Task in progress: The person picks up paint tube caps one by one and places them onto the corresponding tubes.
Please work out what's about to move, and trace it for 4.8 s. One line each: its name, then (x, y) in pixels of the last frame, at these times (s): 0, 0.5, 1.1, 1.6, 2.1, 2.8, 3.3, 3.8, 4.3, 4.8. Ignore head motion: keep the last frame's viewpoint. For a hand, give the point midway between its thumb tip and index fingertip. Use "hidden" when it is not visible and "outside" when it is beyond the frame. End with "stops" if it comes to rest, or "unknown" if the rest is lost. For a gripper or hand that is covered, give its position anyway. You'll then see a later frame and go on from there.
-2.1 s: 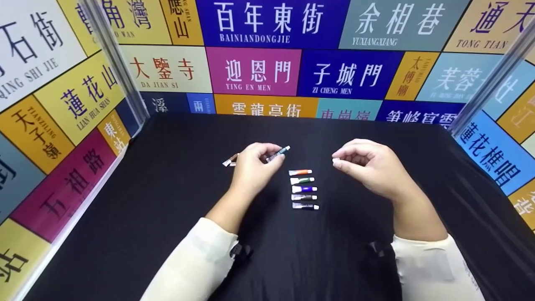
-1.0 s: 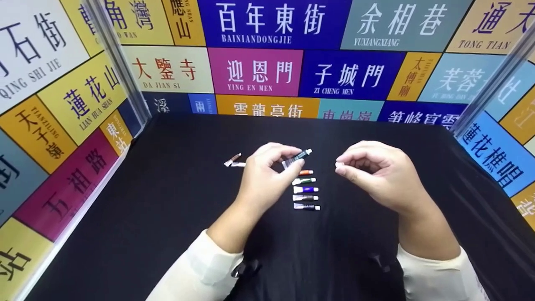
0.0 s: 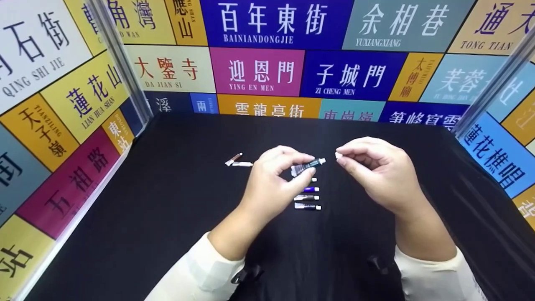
small white tube cap: (339, 156) (330, 163) stops
left hand: (318, 161) (320, 163) (324, 166) stops
right hand: (343, 155) (335, 162) (334, 163) (340, 157) (336, 165) stops

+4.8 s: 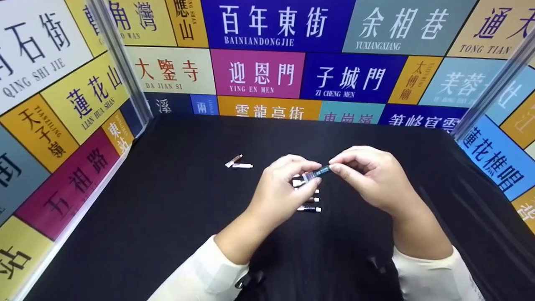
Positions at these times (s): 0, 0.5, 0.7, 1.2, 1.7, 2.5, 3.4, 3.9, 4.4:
teal paint tube: (317, 173) (316, 169) (313, 166) (309, 158) (306, 157) (303, 156) (304, 165) stops
small white tube cap: (332, 166) (332, 162) (328, 160) (322, 154) (318, 154) (312, 155) (311, 165) stops
left hand: (325, 170) (321, 165) (319, 163) (315, 155) (311, 155) (306, 154) (306, 163) stops
right hand: (337, 164) (341, 159) (353, 151) (373, 138) (388, 134) (396, 147) (395, 160) (390, 166) (391, 168)

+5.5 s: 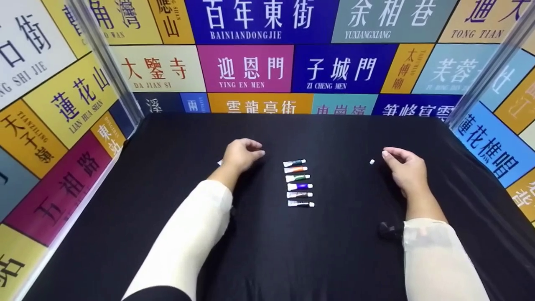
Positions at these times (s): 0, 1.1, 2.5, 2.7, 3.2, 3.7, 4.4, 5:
white paint tube: hidden (235, 163) (240, 154) (243, 152) (250, 148) (260, 149) (272, 149) (282, 150)
small white tube cap: (385, 153) (383, 147) (370, 133) (368, 132) (362, 132) (358, 134) (354, 136) (351, 139)
left hand: (268, 146) (239, 159) (247, 152) (248, 150) (256, 146) (266, 145) (278, 145) (288, 146)
right hand: (389, 147) (387, 140) (374, 127) (372, 127) (368, 127) (365, 128) (361, 132) (358, 136)

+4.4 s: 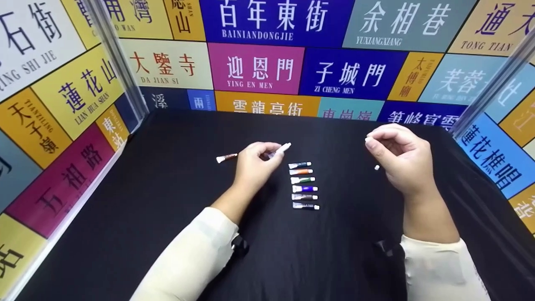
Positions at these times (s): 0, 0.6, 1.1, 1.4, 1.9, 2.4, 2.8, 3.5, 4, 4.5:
white paint tube: (280, 150) (291, 151) (300, 154) (306, 158) (314, 165) (317, 167) stops
small white tube cap: (368, 140) (366, 144) (363, 148) (362, 154) (359, 161) (348, 160) (342, 162) (338, 166) stops
left hand: (286, 147) (298, 148) (306, 150) (313, 154) (321, 161) (323, 164) stops
right hand: (373, 137) (371, 141) (369, 146) (368, 151) (363, 158) (355, 160) (348, 163) stops

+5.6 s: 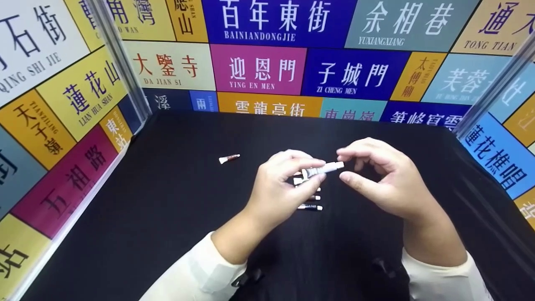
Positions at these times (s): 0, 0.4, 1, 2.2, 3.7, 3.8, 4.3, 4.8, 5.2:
white paint tube: (322, 170) (323, 171) (322, 172) (325, 167) (307, 151) (305, 151) (301, 152) stops
small white tube cap: (340, 165) (341, 167) (341, 168) (344, 163) (320, 149) (317, 149) (311, 150) (309, 151) (309, 156)
left hand: (330, 166) (331, 168) (332, 169) (327, 164) (310, 150) (309, 151) (304, 150) (302, 152) (302, 154)
right hand: (346, 162) (344, 165) (344, 166) (349, 162) (386, 135) (386, 137) (384, 143) (383, 151) (384, 158)

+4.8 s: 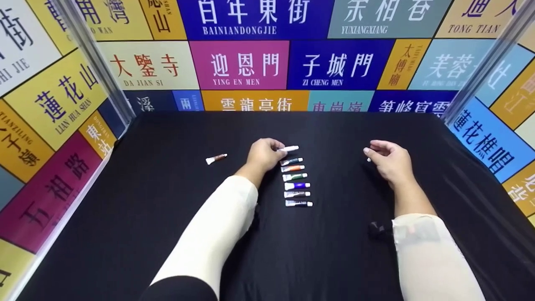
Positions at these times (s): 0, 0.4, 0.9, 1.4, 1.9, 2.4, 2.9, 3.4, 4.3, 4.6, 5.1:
brown paint tube: (217, 158) (217, 158) (217, 158) (217, 158) (217, 158) (217, 157) (218, 157) (219, 156) (223, 143) (230, 140) (249, 141)
small white tube cap: (369, 160) (369, 159) (370, 159) (369, 157) (368, 148) (358, 143) (352, 138) (349, 134) (345, 132) (343, 133) (340, 134)
left hand: (290, 147) (290, 150) (290, 151) (289, 150) (276, 145) (251, 141) (229, 142) (225, 154) (230, 142) (239, 139) (258, 138)
right hand: (372, 142) (373, 149) (371, 154) (372, 153) (371, 142) (361, 137) (355, 132) (352, 129) (349, 126) (348, 127) (345, 127)

